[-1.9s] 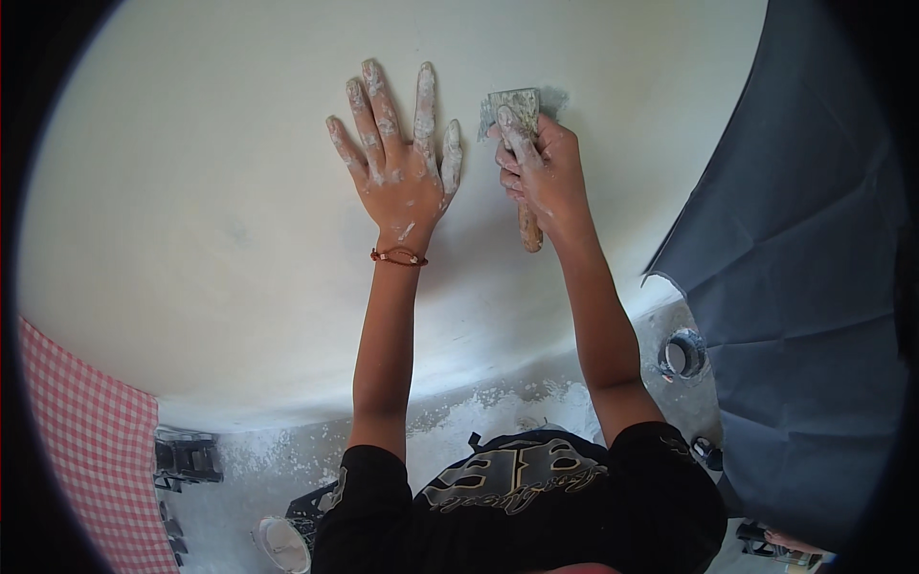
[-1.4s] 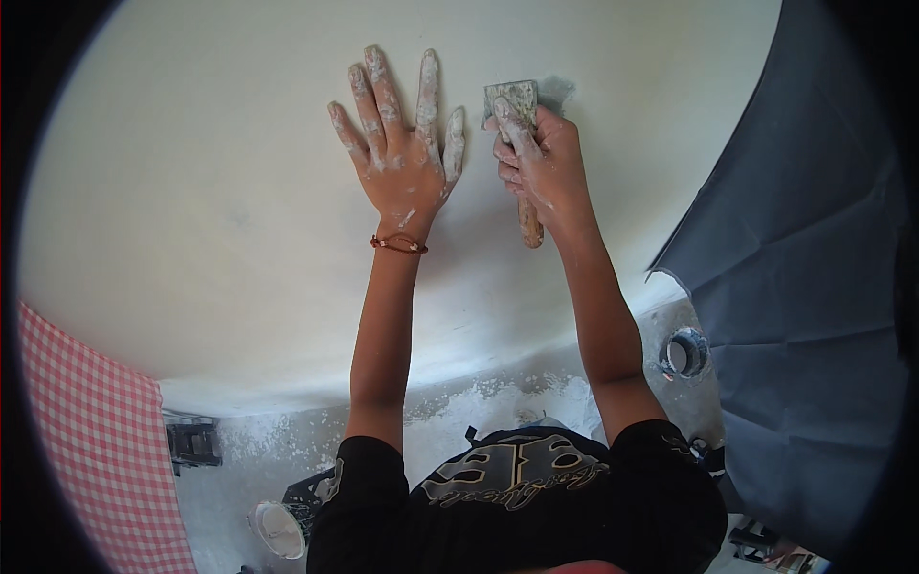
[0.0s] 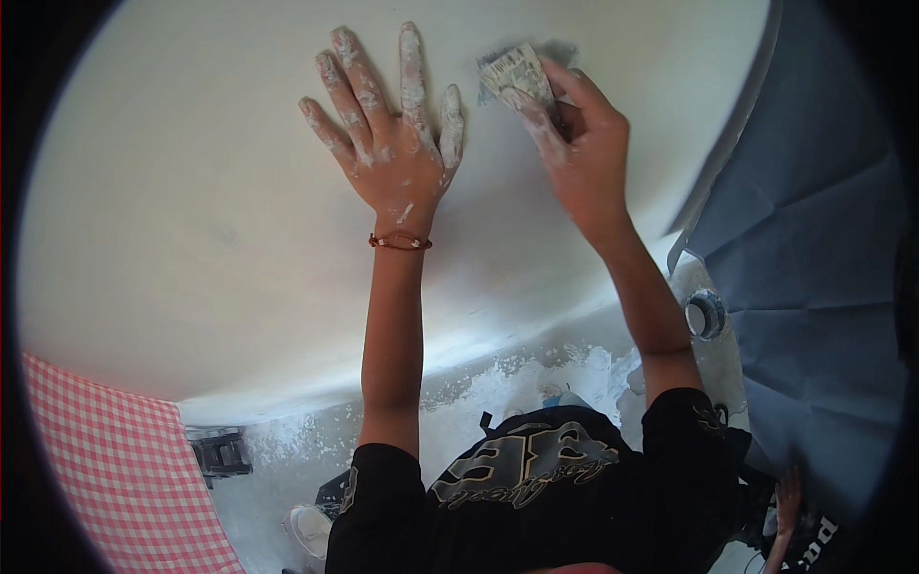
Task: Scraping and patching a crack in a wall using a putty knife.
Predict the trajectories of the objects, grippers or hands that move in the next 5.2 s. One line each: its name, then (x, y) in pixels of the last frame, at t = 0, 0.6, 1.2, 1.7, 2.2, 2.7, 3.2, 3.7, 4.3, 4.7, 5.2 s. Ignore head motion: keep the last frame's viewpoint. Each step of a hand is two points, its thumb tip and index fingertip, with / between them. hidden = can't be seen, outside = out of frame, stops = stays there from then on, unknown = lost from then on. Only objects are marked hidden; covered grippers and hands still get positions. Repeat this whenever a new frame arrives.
putty knife with wooden handle: (541, 103) (545, 122) (535, 120) (528, 126) (508, 120) (485, 144) (487, 118) (489, 144) (496, 154) (498, 139) (499, 138)
right hand: (527, 103)/(533, 62) (520, 89)/(504, 106) (511, 91)/(498, 108) (504, 92)/(489, 107) (503, 74)/(470, 93) (474, 95)/(460, 130) (476, 67)/(462, 106) (493, 107)/(479, 132) (495, 108)/(489, 136) (497, 104)/(481, 124) (502, 99)/(491, 127)

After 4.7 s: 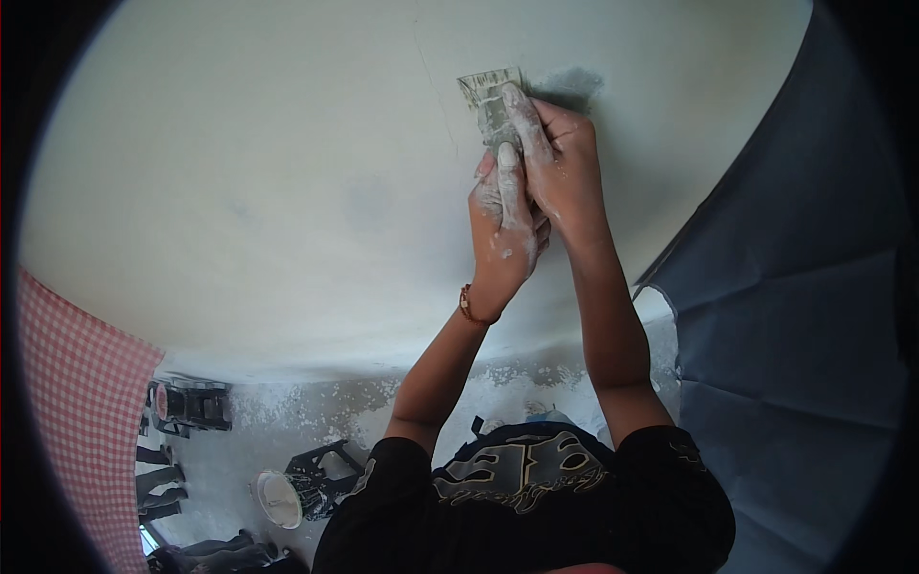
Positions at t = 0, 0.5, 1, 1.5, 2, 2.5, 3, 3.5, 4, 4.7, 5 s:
putty knife with wooden handle: (504, 145) (504, 144) (505, 181) (530, 173) (534, 165) (529, 159) (525, 162) (520, 156) stops
left hand: (506, 159)/(531, 162) (507, 153)/(529, 161) (506, 185)/(530, 216) (536, 194)/(553, 194) (560, 186)/(554, 153) (557, 180)/(546, 150) (554, 190)/(541, 163) (551, 183)/(537, 156) (546, 176)/(534, 148) (545, 175)/(537, 146) (543, 178)/(543, 154)
right hand: (506, 106)/(489, 127) (512, 102)/(498, 131) (504, 136)/(483, 167) (523, 137)/(505, 162) (523, 123)/(510, 153) (515, 120)/(505, 148) (512, 123)/(500, 150) (504, 120)/(496, 147) (498, 111)/(490, 139) (504, 115)/(498, 141) (510, 121)/(504, 145)

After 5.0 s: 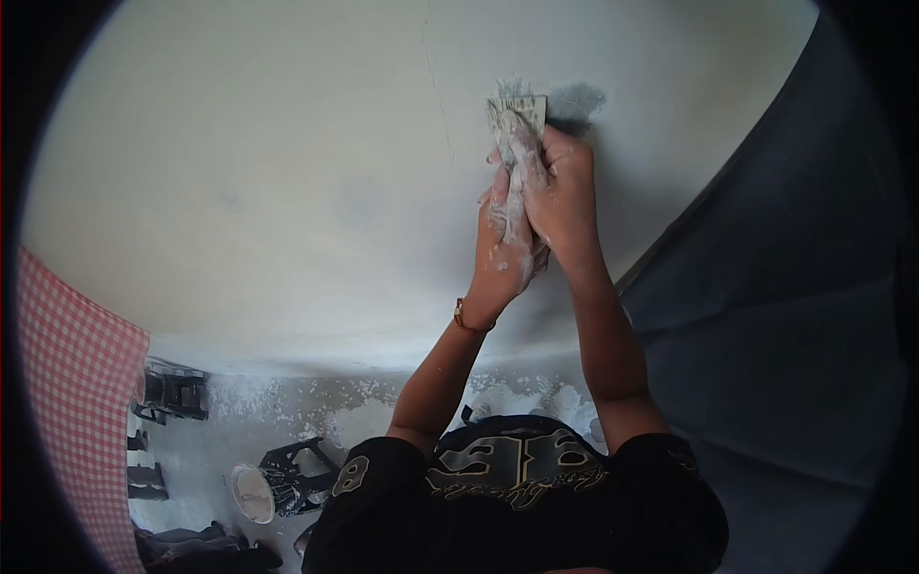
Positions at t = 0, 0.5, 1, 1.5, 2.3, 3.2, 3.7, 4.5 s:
putty knife with wooden handle: (517, 166) (540, 186) (536, 193) (536, 171) (544, 190) (523, 167) (505, 141) (497, 129)
left hand: (536, 194)/(538, 169) (556, 214)/(550, 181) (544, 209)/(543, 181) (541, 194)/(532, 159) (547, 197)/(558, 237) (527, 175)/(541, 218) (513, 159)/(531, 206) (503, 139)/(523, 188)
right hand: (507, 133)/(499, 157) (535, 152)/(526, 177) (529, 157)/(519, 179) (528, 136)/(518, 165) (583, 184)/(586, 177) (555, 176)/(532, 150) (530, 144)/(508, 113) (510, 127)/(490, 104)

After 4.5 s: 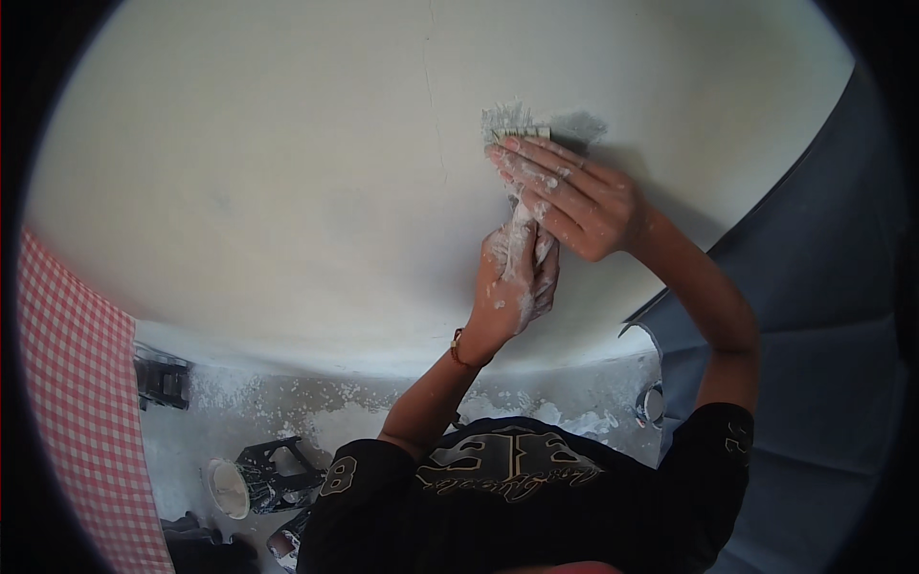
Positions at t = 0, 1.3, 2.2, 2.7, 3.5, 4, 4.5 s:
putty knife with wooden handle: (523, 199) (520, 200) (527, 205) (526, 227) (552, 216) (566, 242) (580, 239)
left hand: (527, 209)/(538, 254) (536, 222)/(536, 250) (537, 213)/(545, 259) (532, 235)/(532, 284) (556, 225)/(550, 273) (570, 249)/(564, 291) (586, 250)/(577, 288)
right hand: (534, 200)/(520, 176) (525, 198)/(521, 181) (533, 200)/(527, 185) (529, 221)/(523, 209) (555, 211)/(552, 201) (567, 236)/(568, 228) (582, 235)/(581, 228)

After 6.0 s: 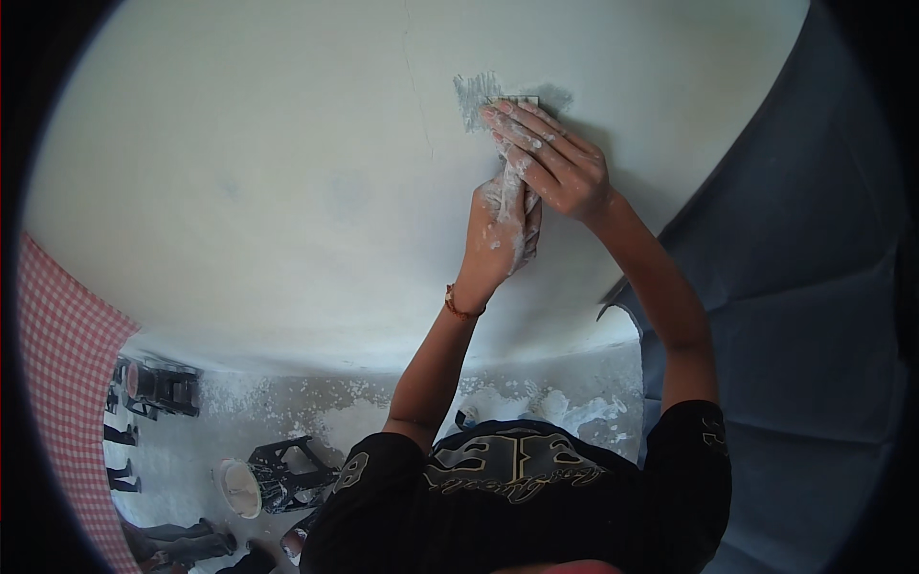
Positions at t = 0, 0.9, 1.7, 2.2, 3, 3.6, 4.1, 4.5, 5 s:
putty knife with wooden handle: (514, 161) (497, 154) (500, 144) (500, 163) (482, 146) (443, 128) (388, 49) (394, 70) (411, 121)
left hand: (523, 166)/(526, 210) (506, 158)/(513, 205) (508, 147)/(512, 196) (506, 166)/(509, 213) (491, 145)/(500, 192) (455, 125)/(461, 169) (394, 45)/(404, 108) (399, 65)/(414, 121) (430, 135)/(429, 183)
right hand: (513, 151)/(512, 145) (499, 140)/(494, 132) (504, 137)/(502, 129) (502, 151)/(497, 143) (483, 131)/(478, 127) (446, 121)/(443, 114) (391, 45)/(387, 39) (396, 58)/(394, 56) (414, 114)/(398, 100)

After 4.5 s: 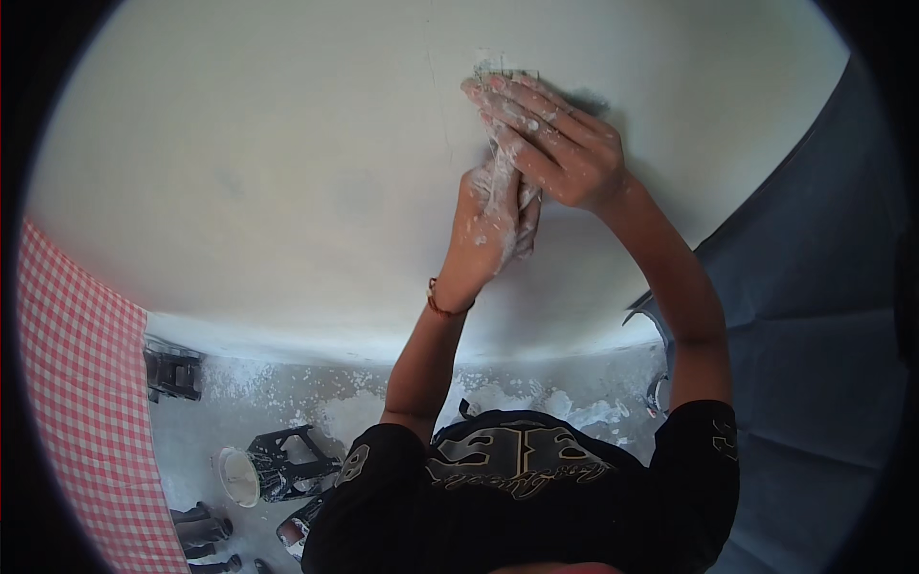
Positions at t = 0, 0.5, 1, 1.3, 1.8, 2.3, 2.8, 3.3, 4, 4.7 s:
putty knife with wooden handle: (505, 146) (511, 196) (533, 220) (516, 218) (513, 217) (509, 242) (508, 233) (512, 230) (511, 224) (516, 166)
left hand: (512, 144)/(518, 202) (530, 216)/(516, 251) (534, 228)/(538, 272) (519, 237)/(510, 203) (533, 255)/(521, 206) (513, 254)/(528, 266) (517, 244)/(516, 240) (521, 239)/(533, 258) (525, 234)/(513, 193) (533, 194)/(522, 153)
right hand: (509, 134)/(507, 131) (516, 191)/(504, 176) (552, 200)/(514, 205) (511, 180)/(482, 200) (505, 181)/(485, 206) (503, 222)/(480, 256) (506, 208)/(486, 247) (507, 191)/(485, 230) (501, 176)/(485, 213) (512, 138)/(505, 170)

